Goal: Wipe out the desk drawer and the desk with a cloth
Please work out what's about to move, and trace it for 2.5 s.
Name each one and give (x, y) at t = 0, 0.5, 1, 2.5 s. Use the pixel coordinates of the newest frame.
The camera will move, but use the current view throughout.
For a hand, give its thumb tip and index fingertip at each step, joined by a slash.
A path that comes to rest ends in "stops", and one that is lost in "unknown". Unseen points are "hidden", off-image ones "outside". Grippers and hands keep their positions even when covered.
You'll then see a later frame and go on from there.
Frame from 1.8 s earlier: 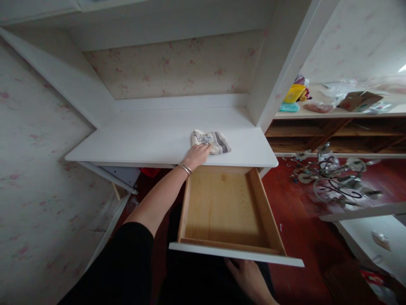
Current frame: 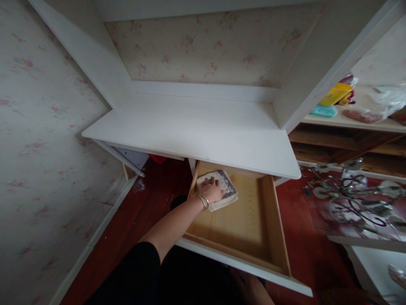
cream patterned cloth: (218, 189) (232, 188) (246, 209) (244, 191)
left hand: (225, 192)/(219, 182) (239, 195)/(238, 184) (257, 222)/(261, 211) (244, 193)/(256, 194)

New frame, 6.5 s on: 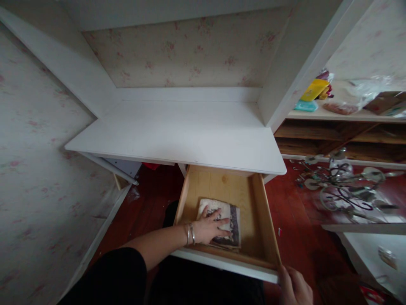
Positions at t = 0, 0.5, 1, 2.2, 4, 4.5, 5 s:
cream patterned cloth: (220, 224) (207, 191) (237, 193) (208, 189) (195, 183) (222, 181) (219, 196)
left hand: (214, 242)/(230, 235) (199, 204)/(216, 195) (231, 205)/(247, 200) (202, 202)/(217, 196) (202, 185)/(200, 178) (231, 184)/(227, 175) unknown

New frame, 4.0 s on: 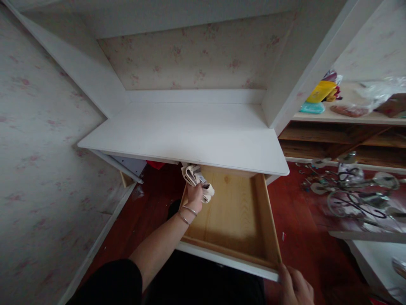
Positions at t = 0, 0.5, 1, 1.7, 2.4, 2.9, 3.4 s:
cream patterned cloth: (197, 181) (224, 180) (221, 195) (215, 224) (210, 203) (207, 189) (208, 179)
left hand: (204, 183)/(202, 177) (233, 183)/(229, 175) unknown

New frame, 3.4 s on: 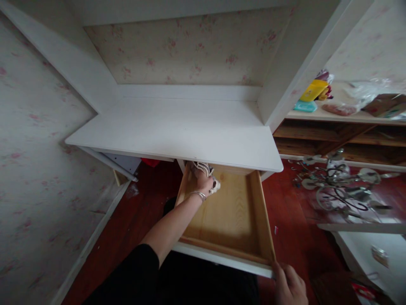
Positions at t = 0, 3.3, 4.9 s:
cream patterned cloth: (205, 177) (221, 178) (191, 195)
left hand: (216, 178)/(213, 170) (232, 180)/(227, 172) (193, 198)/(191, 202)

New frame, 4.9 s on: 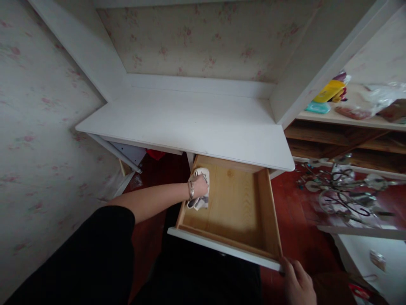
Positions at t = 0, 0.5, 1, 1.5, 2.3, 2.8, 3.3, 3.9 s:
cream patterned cloth: (200, 188) (203, 175) (193, 173) (193, 170) (201, 229) (270, 249) (291, 244) (269, 182)
left hand: (201, 190)/(200, 195) (204, 174)/(209, 176) (187, 177)/(196, 172) (189, 175)/(197, 173) (201, 235)/(204, 237) (268, 261)/(267, 256) (282, 251)/(297, 253) (270, 181)/(274, 177)
right hand: (283, 260)/(281, 267) (283, 258)/(284, 270) (282, 258)/(282, 269) (283, 259)/(283, 270) (284, 256)/(284, 269) (295, 264)/(295, 264) (297, 268)/(293, 267) (299, 267)/(289, 264)

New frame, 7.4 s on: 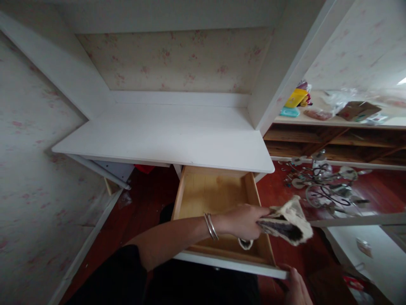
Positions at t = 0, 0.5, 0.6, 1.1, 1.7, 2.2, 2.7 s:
cream patterned cloth: (282, 223) (257, 202) (255, 187) (272, 220) (246, 241) (152, 226) hidden
wooden desk drawer with white front: (221, 219) (220, 217) (218, 215) (215, 206) (219, 207) (220, 208) (221, 194)
left hand: (257, 226)/(271, 223) (256, 198)/(261, 199) (254, 184)/(257, 184) (274, 228)/(288, 226) (242, 262)/(252, 263) (131, 232)/(147, 220) unknown
right hand: (292, 270)/(280, 267) (286, 270)/(280, 266) (285, 267)/(280, 263) (278, 249)/(284, 240) (258, 267)/(258, 263) (232, 247)/(227, 249) (227, 214)/(226, 220)

